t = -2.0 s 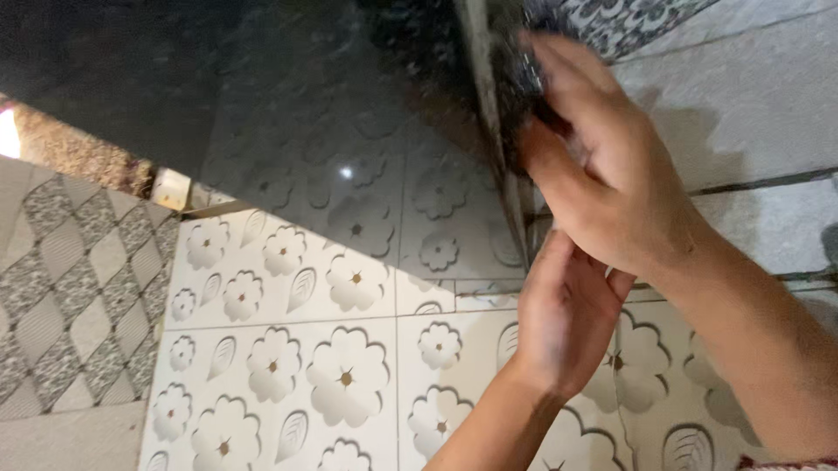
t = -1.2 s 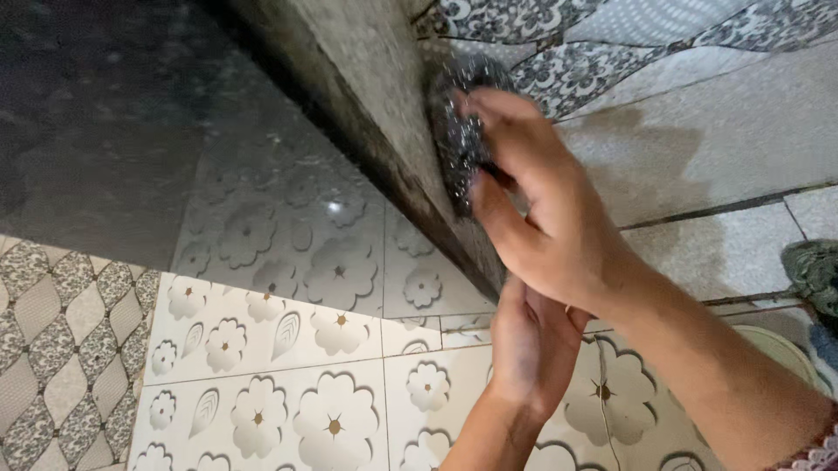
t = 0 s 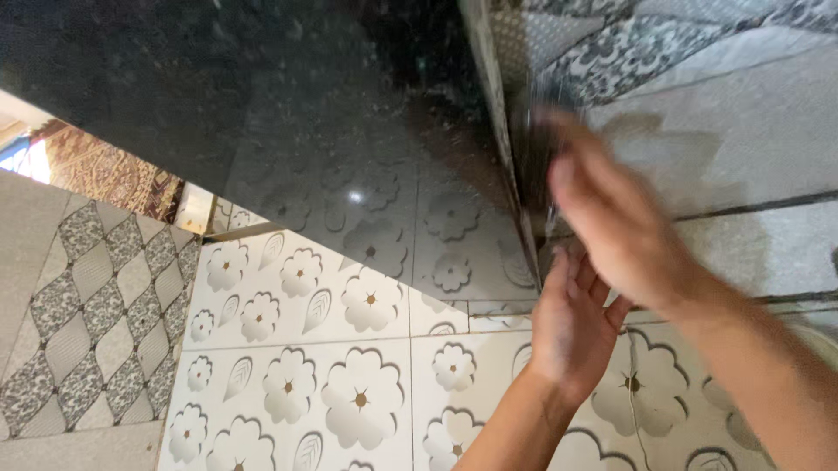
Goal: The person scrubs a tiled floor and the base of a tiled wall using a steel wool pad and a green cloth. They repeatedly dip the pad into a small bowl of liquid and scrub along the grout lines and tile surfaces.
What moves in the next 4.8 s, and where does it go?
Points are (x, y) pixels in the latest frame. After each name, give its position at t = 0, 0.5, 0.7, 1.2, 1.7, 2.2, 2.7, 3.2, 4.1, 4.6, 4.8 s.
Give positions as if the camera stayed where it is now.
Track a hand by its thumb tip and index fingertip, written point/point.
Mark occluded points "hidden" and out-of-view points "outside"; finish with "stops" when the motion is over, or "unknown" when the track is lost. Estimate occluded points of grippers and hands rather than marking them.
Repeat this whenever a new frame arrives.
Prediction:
steel wool pad: (537, 147) (539, 224) (541, 159) (542, 195) (528, 203) (517, 210) (532, 230) (534, 251) (551, 248) (723, 210) (665, 226)
left hand: (559, 251)/(602, 233) (575, 269)/(610, 254) (572, 265)/(610, 246) (696, 332)/(654, 275) (740, 285)/(663, 180) (826, 456)/(792, 380) outside/(779, 422) (809, 468)/(776, 423) (763, 411)/(724, 384) (682, 401)/(667, 366) (674, 374)/(654, 357)
right hand: (571, 172)/(549, 122) (555, 205)/(551, 188) (588, 180)/(552, 140) (569, 192)/(545, 171) (491, 315)/(489, 251) (543, 290)/(553, 250) (507, 296)/(528, 242) (496, 330)/(530, 281) (552, 288)/(540, 262) (709, 246)/(701, 211) (640, 267)/(644, 240)

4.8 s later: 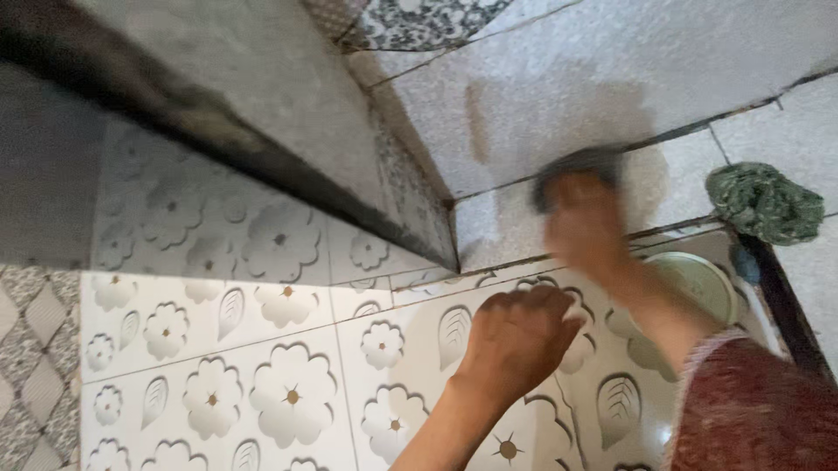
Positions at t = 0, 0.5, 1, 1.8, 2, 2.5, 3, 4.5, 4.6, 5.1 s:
steel wool pad: (576, 173) (538, 177) (631, 158) (703, 139) (621, 161) (625, 149) (551, 199) (738, 145) (654, 158) (485, 209)
left hand: (582, 323)/(565, 308) (542, 284)/(537, 268) (574, 266)/(571, 245) (580, 270)/(583, 248) (612, 286)/(619, 273) (572, 306)/(567, 304) (581, 341)/(567, 345) (548, 303)/(546, 294) (543, 289)/(545, 279) (493, 283)/(484, 261)
right hand: (556, 217)/(558, 189) (531, 215)/(521, 190) (616, 199)/(609, 194) (683, 176)/(677, 149) (607, 199)/(593, 173) (613, 179)/(607, 163) (546, 228)/(538, 215) (716, 172)/(726, 147) (631, 205)/(633, 195) (485, 254)/(474, 230)

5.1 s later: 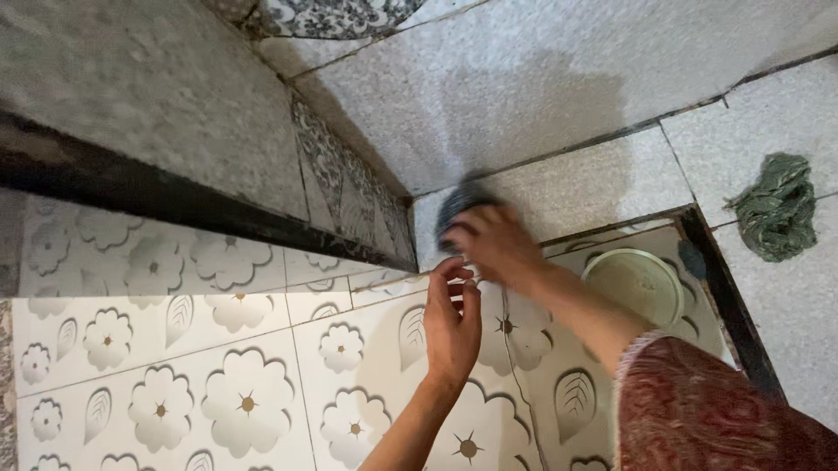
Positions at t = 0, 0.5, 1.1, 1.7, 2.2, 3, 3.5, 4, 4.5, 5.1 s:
steel wool pad: (462, 209) (678, 134) (544, 174) (565, 164) (574, 164) (646, 132) (687, 124) (544, 171) (596, 154) (523, 175)
left hand: (469, 285)/(459, 263) (476, 280)/(469, 254) (491, 264)/(484, 236) (522, 272)/(514, 236) (537, 265)/(530, 217) (514, 247)/(513, 218) (508, 251)/(506, 222) (503, 249)/(497, 228) (503, 250)/(497, 221) (510, 247)/(501, 234)
right hand: (463, 254)/(451, 230) (667, 163)/(687, 135) (542, 198)/(546, 161) (557, 198)/(561, 157) (576, 193)/(583, 152) (613, 161)/(644, 123) (668, 149)/(705, 109) (527, 209)/(537, 159) (590, 184)/(596, 140) (521, 219)/(510, 171)

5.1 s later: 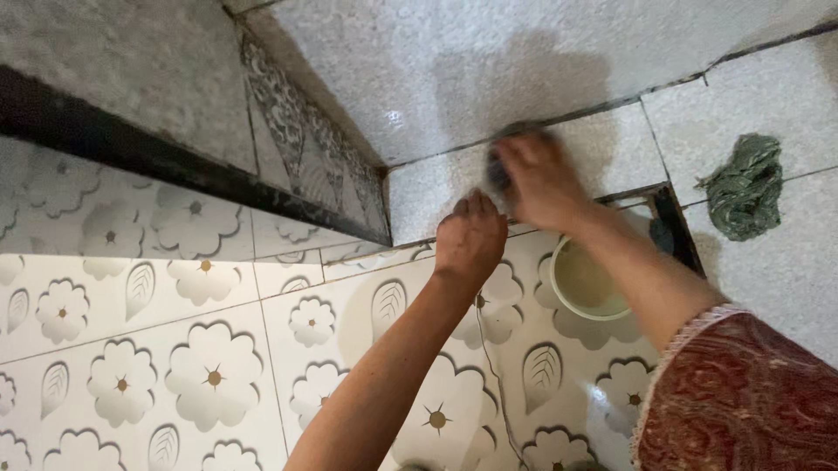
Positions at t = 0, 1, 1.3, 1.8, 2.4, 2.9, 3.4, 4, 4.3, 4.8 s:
steel wool pad: (511, 149) (524, 143) (598, 120) (517, 143) (616, 109) (629, 109) (610, 114) (584, 122) (571, 126) (569, 129)
left hand: (494, 223)/(486, 210) (498, 220)/(483, 199) (494, 223)/(485, 201) (494, 218)/(481, 197) (497, 220)/(482, 200) (491, 222)/(488, 200) (484, 222)/(485, 195) (508, 209)/(505, 182) (503, 204)/(503, 179) (503, 204)/(500, 186)
right hand: (506, 195)/(498, 145) (527, 174)/(519, 135) (600, 148)/(598, 120) (521, 172)/(511, 140) (610, 136)/(610, 113) (630, 129)/(629, 107) (614, 133)/(617, 109) (586, 145)/(591, 120) (584, 147)/(581, 122) (580, 146)/(568, 124)

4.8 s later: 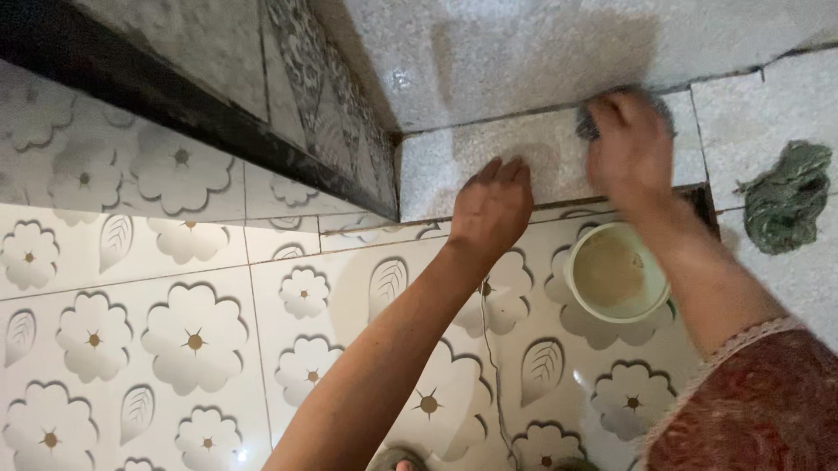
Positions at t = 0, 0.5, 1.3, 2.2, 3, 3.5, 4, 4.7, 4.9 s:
steel wool pad: (600, 116) (586, 117) (645, 98) (561, 101) (681, 76) (712, 78) (694, 102) (699, 101) (645, 105)
left hand: (520, 193)/(518, 173) (518, 200)/(514, 181) (512, 201)/(519, 169) (509, 200)/(515, 164) (509, 199)/(517, 162) (512, 201)/(521, 164) (522, 206)/(524, 169) (523, 199)/(528, 162) (528, 195)/(532, 162)
right hand: (609, 136)/(600, 110) (594, 140)/(588, 118) (649, 116)/(647, 95) (513, 127)/(515, 117) (649, 104)/(645, 94) (670, 106)/(659, 98) (638, 110)/(626, 102) (645, 107)/(637, 101) (599, 118)/(592, 117)

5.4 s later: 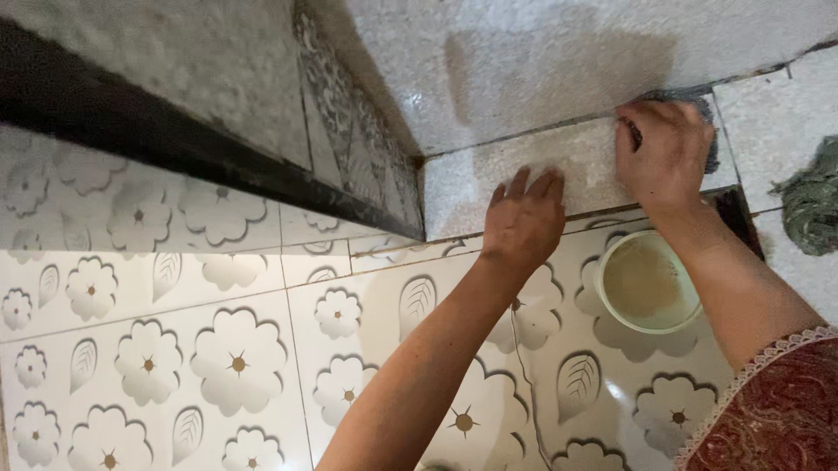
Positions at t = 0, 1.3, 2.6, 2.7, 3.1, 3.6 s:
steel wool pad: (681, 113) (610, 109) (629, 106) (668, 94) (787, 65) (746, 92)
right hand: (626, 133)/(624, 121) (570, 151)/(565, 129) (596, 150)/(587, 132) (642, 136)/(626, 121) (781, 99)/(784, 76) (705, 134)/(705, 104)

